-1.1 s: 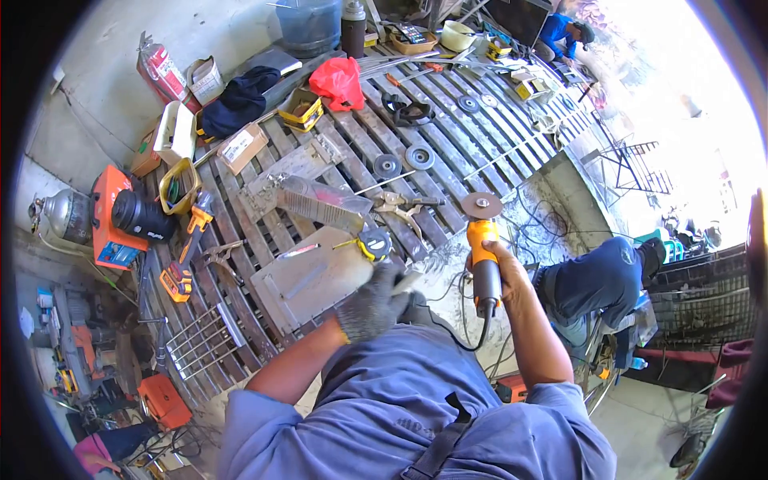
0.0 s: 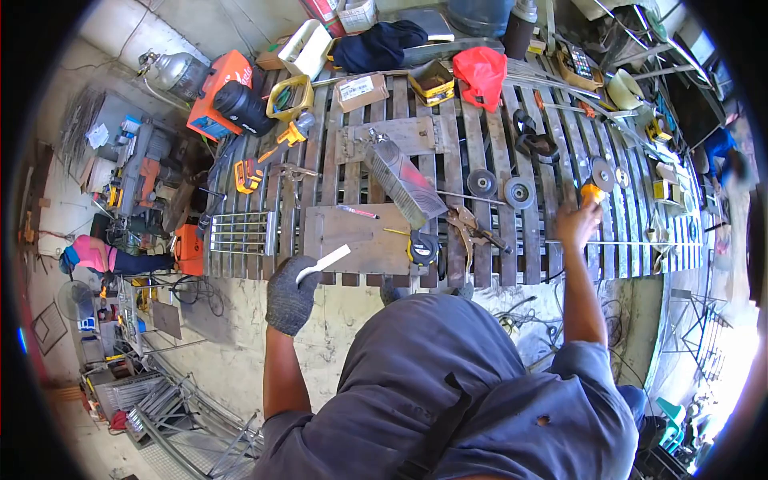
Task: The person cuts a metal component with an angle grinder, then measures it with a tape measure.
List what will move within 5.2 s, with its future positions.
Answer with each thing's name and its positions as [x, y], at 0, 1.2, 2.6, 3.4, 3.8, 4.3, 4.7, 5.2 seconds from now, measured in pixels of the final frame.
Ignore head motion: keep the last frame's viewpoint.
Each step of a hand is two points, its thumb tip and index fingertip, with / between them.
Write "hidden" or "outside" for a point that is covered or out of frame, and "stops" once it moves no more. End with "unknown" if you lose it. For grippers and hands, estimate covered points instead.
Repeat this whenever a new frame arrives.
short metal bar: [325, 260] [373, 197] [288, 158] [275, 153] [270, 152] [271, 152] [286, 159] [283, 160]
yellow and black tape measure: [424, 248] [407, 245] [512, 227] [539, 203] [541, 197] [545, 193] [540, 205] [535, 207]
left hand: [319, 272]/[312, 262] [360, 217]/[368, 218] [263, 150]/[266, 137] [241, 152]/[246, 134] [231, 154]/[238, 132] [242, 143]/[248, 128] [260, 155]/[265, 138] [252, 152]/[258, 135]
right hand: [564, 203]/[590, 194] [390, 256]/[404, 244] [494, 218]/[498, 219] [520, 195]/[524, 193] [522, 189]/[526, 188] [526, 186]/[529, 186] [521, 198]/[524, 196] [518, 200]/[522, 200]

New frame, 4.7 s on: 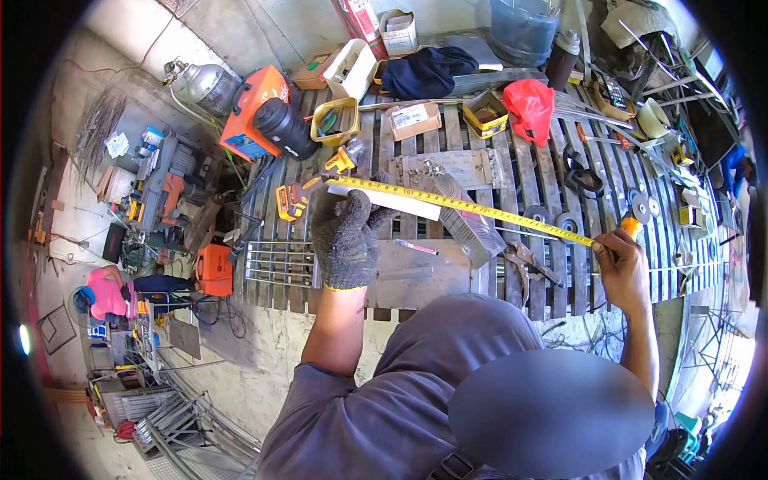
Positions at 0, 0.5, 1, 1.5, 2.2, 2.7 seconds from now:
short metal bar: [384, 200] [380, 201] [376, 200] [379, 218] [380, 281] [410, 286]
yellow and black tape measure: [608, 250] [604, 252] [608, 252] [590, 302] [556, 329] hidden
left hand: [355, 194]/[354, 173] [346, 190]/[346, 168] [339, 190]/[349, 175] [360, 205]/[357, 193] [363, 274]/[366, 269] [396, 287]/[403, 287]
right hand: [599, 246]/[600, 244] [597, 248]/[599, 247] [601, 247]/[603, 245] [577, 280]/[573, 277] [567, 308]/[560, 293] [577, 266]/[592, 238]

